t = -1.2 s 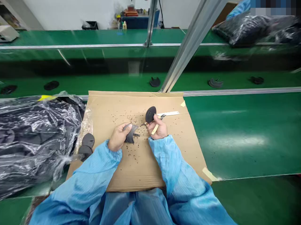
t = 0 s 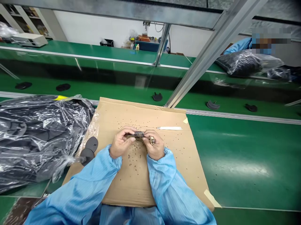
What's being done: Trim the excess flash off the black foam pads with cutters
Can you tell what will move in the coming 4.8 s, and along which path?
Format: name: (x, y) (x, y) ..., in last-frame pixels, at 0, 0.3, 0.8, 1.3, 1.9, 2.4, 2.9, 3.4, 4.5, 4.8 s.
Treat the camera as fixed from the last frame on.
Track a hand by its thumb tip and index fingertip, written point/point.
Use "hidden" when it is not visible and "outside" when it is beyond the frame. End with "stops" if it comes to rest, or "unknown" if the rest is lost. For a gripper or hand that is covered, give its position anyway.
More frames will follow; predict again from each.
small cutters with cream handles: (152, 140) (150, 138) (151, 140) (148, 139) (146, 142) (148, 141) (151, 137) (153, 138) (147, 144) (147, 146)
curved black foam pad with stem: (133, 134) (132, 136) (133, 137) (134, 140) (133, 142) (132, 143) (131, 134) (132, 135) (134, 140) (135, 141)
oval black foam pad: (140, 134) (140, 137) (141, 138) (136, 138) (135, 140) (135, 142) (137, 131) (139, 133) (136, 137) (137, 138)
left hand: (135, 138)/(135, 134) (135, 138)/(134, 137) (137, 139)/(134, 137) (136, 134)/(137, 134) (137, 136)/(138, 132) (138, 139)/(138, 133) (132, 130)/(129, 125) (137, 135)/(137, 130) stops
right hand: (144, 137)/(144, 137) (140, 139)/(143, 133) (138, 141)/(143, 135) (141, 138)/(140, 136) (140, 139)/(139, 138) (139, 138)/(139, 137) (141, 135)/(143, 134) (143, 134)/(145, 133) (141, 142)/(137, 139) (139, 143)/(137, 140)

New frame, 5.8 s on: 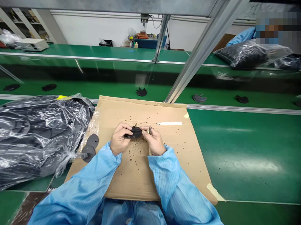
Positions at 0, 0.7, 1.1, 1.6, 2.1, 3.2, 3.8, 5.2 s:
small cutters with cream handles: (150, 132) (150, 132) (158, 128) (155, 128) (155, 128) (144, 134) (138, 135) (129, 141)
curved black foam pad with stem: (132, 133) (134, 134) (128, 124) (105, 91) (96, 92) stops
oval black foam pad: (137, 132) (139, 134) (136, 123) hidden hidden hidden hidden hidden
curved black foam pad with stem: (142, 92) (142, 92) (142, 92) (142, 92) (145, 87) (112, 136) (115, 139) (117, 145)
left hand: (130, 135)/(132, 135) (129, 139)/(136, 138) (131, 127)/(131, 122) (126, 94)/(122, 88) (140, 92)/(136, 87) (121, 127)/(123, 123) (123, 130)/(125, 126) (124, 128)/(124, 129)
right hand: (142, 131)/(140, 128) (142, 131)/(140, 130) (152, 126)/(150, 123) (150, 124)/(147, 126) (149, 125)/(148, 125) (137, 133)/(140, 127) (135, 135)/(135, 131) (129, 144)/(128, 139)

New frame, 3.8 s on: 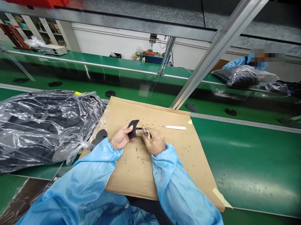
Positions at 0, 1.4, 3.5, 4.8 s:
small cutters with cream handles: (147, 133) (137, 139) (132, 116) (154, 133)
curved black foam pad with stem: (133, 129) (135, 132) (119, 130) (136, 130)
oval black foam pad: (102, 135) (102, 135) (124, 117) (142, 131)
left hand: (134, 127)/(135, 124) (135, 125)/(134, 126) (134, 123)/(134, 122) (142, 132)/(140, 126)
right hand: (144, 133)/(144, 130) (137, 141)/(136, 137) (126, 120)/(126, 117) (145, 132)/(147, 132)

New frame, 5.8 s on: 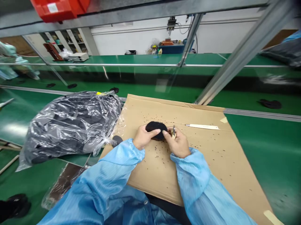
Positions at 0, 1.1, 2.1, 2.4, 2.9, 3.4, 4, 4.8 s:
small cutters with cream handles: (174, 133) (180, 128) (177, 126) (177, 125) (174, 139) (176, 140) (174, 139) (176, 135)
curved black foam pad with stem: (152, 130) (159, 136) (157, 134) (156, 132) (153, 129) (155, 133) (159, 132) (156, 129)
oval black foam pad: (160, 131) (166, 137) (164, 135) (164, 133) (161, 133) (165, 135) (162, 132) (161, 130)
left hand: (161, 131)/(159, 125) (168, 137)/(165, 132) (166, 135)/(162, 130) (164, 132)/(161, 127) (159, 132)/(157, 129) (162, 138)/(158, 134) (161, 130)/(162, 128) (161, 129)/(157, 123)
right hand: (164, 131)/(166, 131) (176, 126)/(169, 131) (174, 123)/(170, 132) (173, 123)/(168, 129) (163, 139)/(164, 131) (163, 138)/(165, 135) (166, 135)/(163, 132) (168, 131)/(165, 128)

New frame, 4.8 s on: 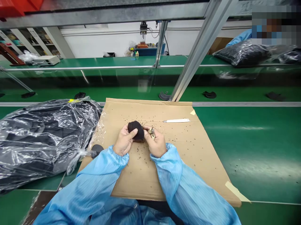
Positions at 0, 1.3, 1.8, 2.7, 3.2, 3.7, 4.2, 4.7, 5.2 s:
small cutters with cream handles: (152, 133) (166, 124) (159, 125) (161, 124) (161, 125) (159, 124) (151, 129) (144, 132) (144, 133)
curved black foam pad with stem: (135, 130) (130, 130) (119, 115) (104, 93) stops
curved dark grey foam pad with stem: (164, 96) (164, 96) (164, 96) (168, 96) (174, 96) (160, 107) (131, 129) (121, 130) (122, 131)
left hand: (138, 130)/(135, 125) (137, 128)/(134, 124) (122, 94)/(116, 85) (159, 99)/(158, 95) (164, 100)/(158, 93) unknown
right hand: (144, 131)/(142, 128) (158, 121)/(157, 122) (155, 121)/(154, 122) (157, 120)/(155, 122) (160, 121)/(156, 123) (154, 124)/(156, 121) (147, 129)/(147, 123) (142, 133)/(141, 129) (145, 134)/(141, 130)

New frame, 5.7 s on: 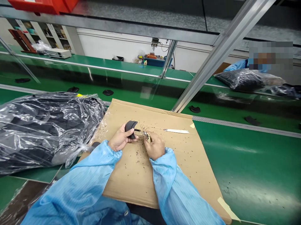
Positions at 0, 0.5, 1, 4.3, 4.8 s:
small cutters with cream handles: (146, 136) (141, 140) (138, 142) (109, 129) (99, 139)
curved dark grey foam pad with stem: (130, 129) (134, 129) (137, 136) hidden hidden
right hand: (147, 138)/(143, 133) (141, 141)/(139, 135) (138, 144)/(135, 138) (111, 133)/(107, 132) (105, 141)/(100, 139)

